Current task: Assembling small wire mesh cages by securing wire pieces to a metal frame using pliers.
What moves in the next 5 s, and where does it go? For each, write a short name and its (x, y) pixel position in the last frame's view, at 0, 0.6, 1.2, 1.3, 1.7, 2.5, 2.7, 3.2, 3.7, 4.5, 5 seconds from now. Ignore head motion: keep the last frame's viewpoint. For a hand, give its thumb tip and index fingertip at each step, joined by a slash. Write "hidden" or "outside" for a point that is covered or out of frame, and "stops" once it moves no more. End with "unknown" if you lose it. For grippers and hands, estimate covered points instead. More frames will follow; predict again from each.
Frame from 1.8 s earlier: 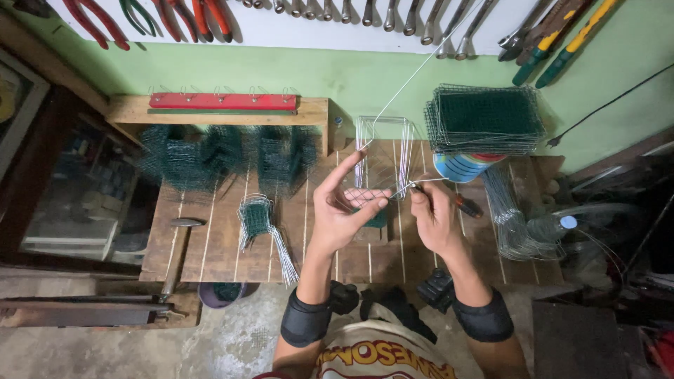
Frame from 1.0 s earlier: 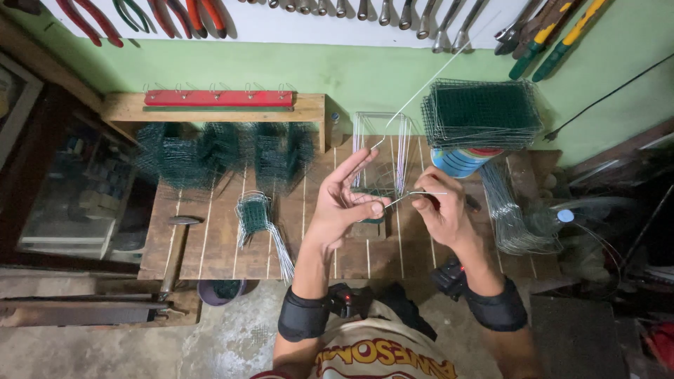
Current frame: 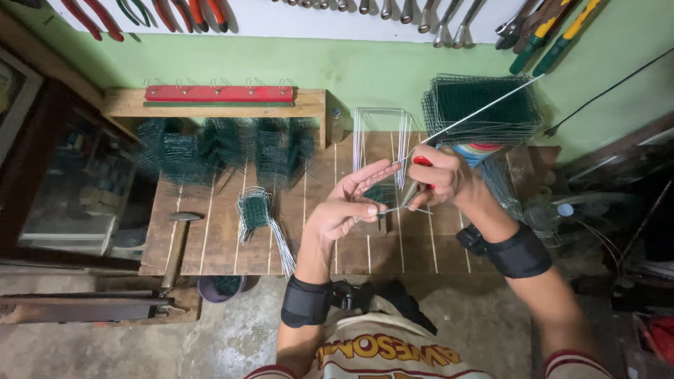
red-handled pliers: (416, 186) (432, 181) (426, 176) (425, 176) (424, 175) (433, 184) (431, 188) (433, 190) (435, 190) (450, 148) (450, 139)
bent wire frame with long tail: (402, 179) (374, 152) (381, 164) (381, 165) (379, 164) (382, 169) (382, 169) (384, 170) (383, 168) (382, 181) (385, 148)
small green wire mesh piece: (383, 189) (371, 165) (377, 175) (377, 176) (374, 174) (377, 175) (377, 175) (378, 175) (378, 173) (384, 159) (401, 112)
left hand: (373, 213)/(387, 163) (373, 184)/(349, 142) (378, 191)/(363, 157) (376, 190)/(361, 156) (377, 192)/(358, 151) (380, 199)/(360, 148) (380, 199)/(360, 148) (382, 201)/(366, 150) (381, 198)/(362, 146) (363, 179)/(360, 154) (388, 151)/(368, 108)
right hand: (409, 210)/(426, 177) (407, 173)/(408, 171) (404, 172)/(402, 170) (404, 172)/(401, 168) (404, 172)/(402, 170) (407, 182)/(408, 179) (406, 184)/(407, 180) (408, 184)/(411, 185) (409, 186)/(411, 181) (429, 142)/(424, 139) (429, 129)/(425, 121)

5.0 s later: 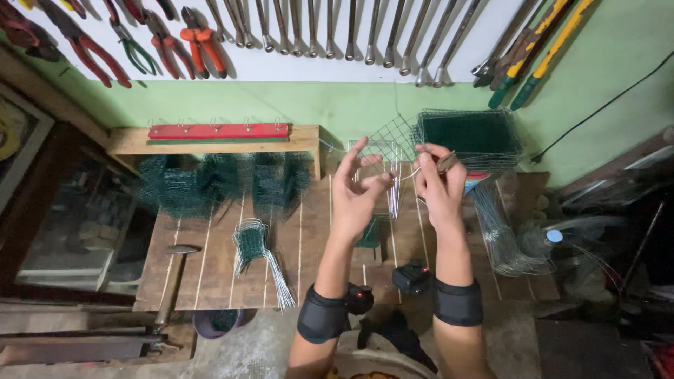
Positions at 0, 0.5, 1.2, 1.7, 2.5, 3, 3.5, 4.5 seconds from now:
red-handled pliers: (443, 165) (461, 171) (494, 187) (495, 181) (499, 184) (499, 186) (496, 184) (473, 198)
bent wire frame with long tail: (381, 175) (394, 180) (435, 194) (439, 195) (443, 199) (446, 200) (442, 198) (428, 185)
small green wire mesh piece: (396, 141) (423, 143) (447, 188) (450, 186) (451, 187) (452, 188) (447, 185) (421, 165)
left hand: (385, 178)/(364, 138) (393, 178)/(393, 188) (427, 196)/(428, 184) (430, 197)/(429, 186) (437, 202)/(434, 189) (440, 201)/(438, 188) (435, 200)/(430, 185) (416, 194)/(411, 179)
right hand: (424, 156)/(420, 148) (447, 160)/(438, 154) (482, 176)/(477, 171) (481, 171)/(481, 157) (482, 169)/(480, 160) (483, 169)/(481, 158) (484, 168)/(480, 153) (447, 197)/(454, 186)

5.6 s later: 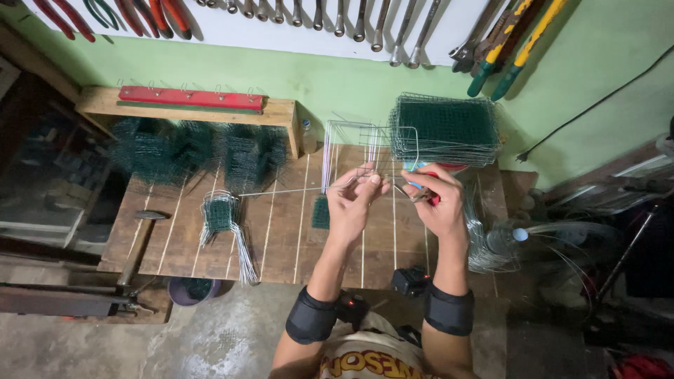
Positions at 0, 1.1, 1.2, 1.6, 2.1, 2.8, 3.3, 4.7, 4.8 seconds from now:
red-handled pliers: (428, 195) (435, 191) (433, 189) (432, 182) (428, 181) (449, 195) (416, 206) (409, 209) (409, 208)
bent wire frame with long tail: (388, 173) (393, 170) (392, 169) (388, 168) (383, 167) (380, 160) (377, 166) stops
small green wire mesh piece: (379, 151) (381, 148) (378, 148) (375, 146) (370, 152) (366, 162) stops
left hand: (375, 179)/(373, 165) (378, 181)/(378, 164) (376, 180)/(376, 165) (373, 179)/(372, 163) (371, 178)/(357, 159) (372, 184)/(346, 150) (371, 186)/(347, 153) (383, 192)/(371, 165) (382, 191)/(371, 166)
right hand: (404, 188)/(405, 172) (409, 181)/(416, 179) (406, 182)/(409, 184) (404, 180)/(408, 183) (403, 177)/(407, 175) (431, 187)/(433, 182) (392, 199)/(398, 188) stops

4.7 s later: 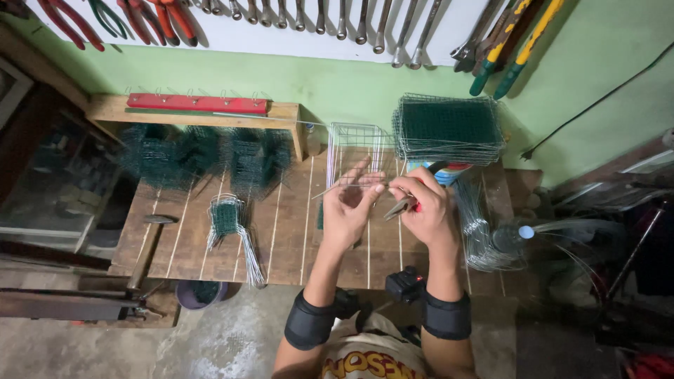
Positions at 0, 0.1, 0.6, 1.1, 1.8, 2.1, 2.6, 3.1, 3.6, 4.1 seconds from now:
red-handled pliers: (406, 203) (406, 202) (411, 198) (419, 192) (407, 186) (395, 184) (366, 180) (353, 176) (353, 173) (356, 178)
bent wire frame with long tail: (374, 163) (375, 163) (374, 162) (375, 163) (366, 168) (361, 160) (334, 135) (326, 138) (327, 148) (332, 144)
small green wire mesh piece: (362, 158) (362, 158) (362, 159) (363, 160) (360, 168) (353, 159) (337, 141) (333, 143) stops
left hand: (380, 187)/(369, 161) (379, 187)/(369, 162) (377, 186)/(370, 171) (379, 188)/(374, 171) (372, 189)/(371, 180) (362, 184)/(359, 174) (336, 160)/(326, 147) (335, 162)/(329, 151) (337, 163)/(332, 159) (335, 165)/(327, 156)
right hand: (392, 191)/(395, 182) (390, 191)/(394, 182) (387, 193)/(392, 182) (385, 190)/(411, 174) (383, 190)/(389, 191) (373, 182)/(378, 185) (362, 177)/(363, 175) (351, 173)/(341, 179) (352, 169)/(345, 187) (353, 177)/(348, 181)

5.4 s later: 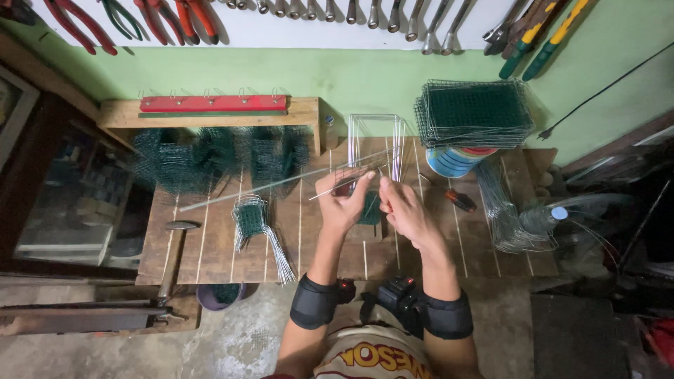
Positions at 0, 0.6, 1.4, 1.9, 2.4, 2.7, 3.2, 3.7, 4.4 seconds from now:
red-handled pliers: (384, 184) (398, 176) (400, 180) (400, 182) (397, 181) (397, 183) (397, 180) (428, 173) (417, 185)
bent wire frame with long tail: (363, 165) (369, 150) (367, 153) (367, 153) (366, 156) (365, 156) (361, 153) (372, 163) (386, 186)
small green wire mesh piece: (364, 163) (371, 149) (369, 152) (369, 152) (368, 154) (367, 154) (363, 151) (370, 163) (378, 181)
left hand: (369, 176)/(363, 169) (375, 177)/(367, 154) (377, 178)/(373, 163) (378, 178)/(370, 165) (379, 180)/(369, 168) (378, 179)/(367, 168) (370, 172)/(360, 161) (380, 185)/(374, 168) (363, 168)/(366, 170)
right hand: (386, 179)/(386, 204) (385, 180)/(396, 164) (383, 181)/(394, 170) (386, 179)/(390, 171) (388, 180)/(386, 175) (389, 182)/(391, 187) (382, 179)/(396, 183) (413, 168)/(409, 162) (397, 188)/(392, 193)

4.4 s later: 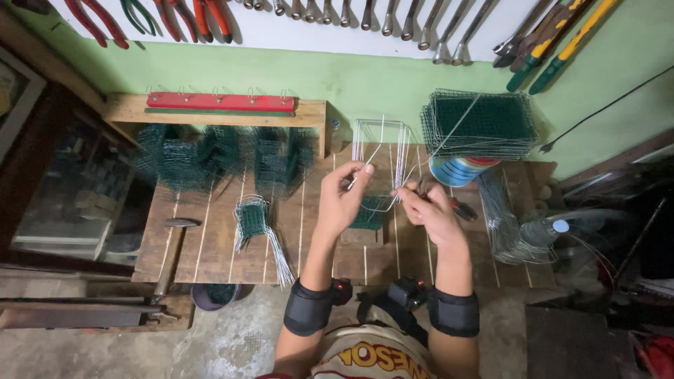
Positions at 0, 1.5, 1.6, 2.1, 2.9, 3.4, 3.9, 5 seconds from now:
red-handled pliers: (422, 189) (399, 193) (398, 192) (401, 193) (400, 195) (410, 201) (410, 203) (424, 207)
bent wire frame with long tail: (392, 189) (392, 163) (391, 163) (393, 165) (399, 174) (415, 188) (417, 190) (391, 158)
small green wire mesh piece: (383, 184) (378, 165) (377, 165) (379, 165) (384, 176) (401, 186) (404, 187) (382, 152)
left hand: (370, 170)/(373, 172) (381, 187)/(382, 162) (380, 188)/(382, 162) (383, 188)/(386, 165) (386, 191)/(392, 174) (394, 209)/(405, 178) (396, 210)/(409, 180) (381, 187)/(376, 155)
right hand: (402, 191)/(397, 197) (397, 194)/(395, 194) (396, 194)/(395, 191) (399, 194)/(401, 199) (398, 196)/(398, 195) (397, 212)/(398, 189) (401, 215)/(402, 185) (405, 199)/(408, 197)

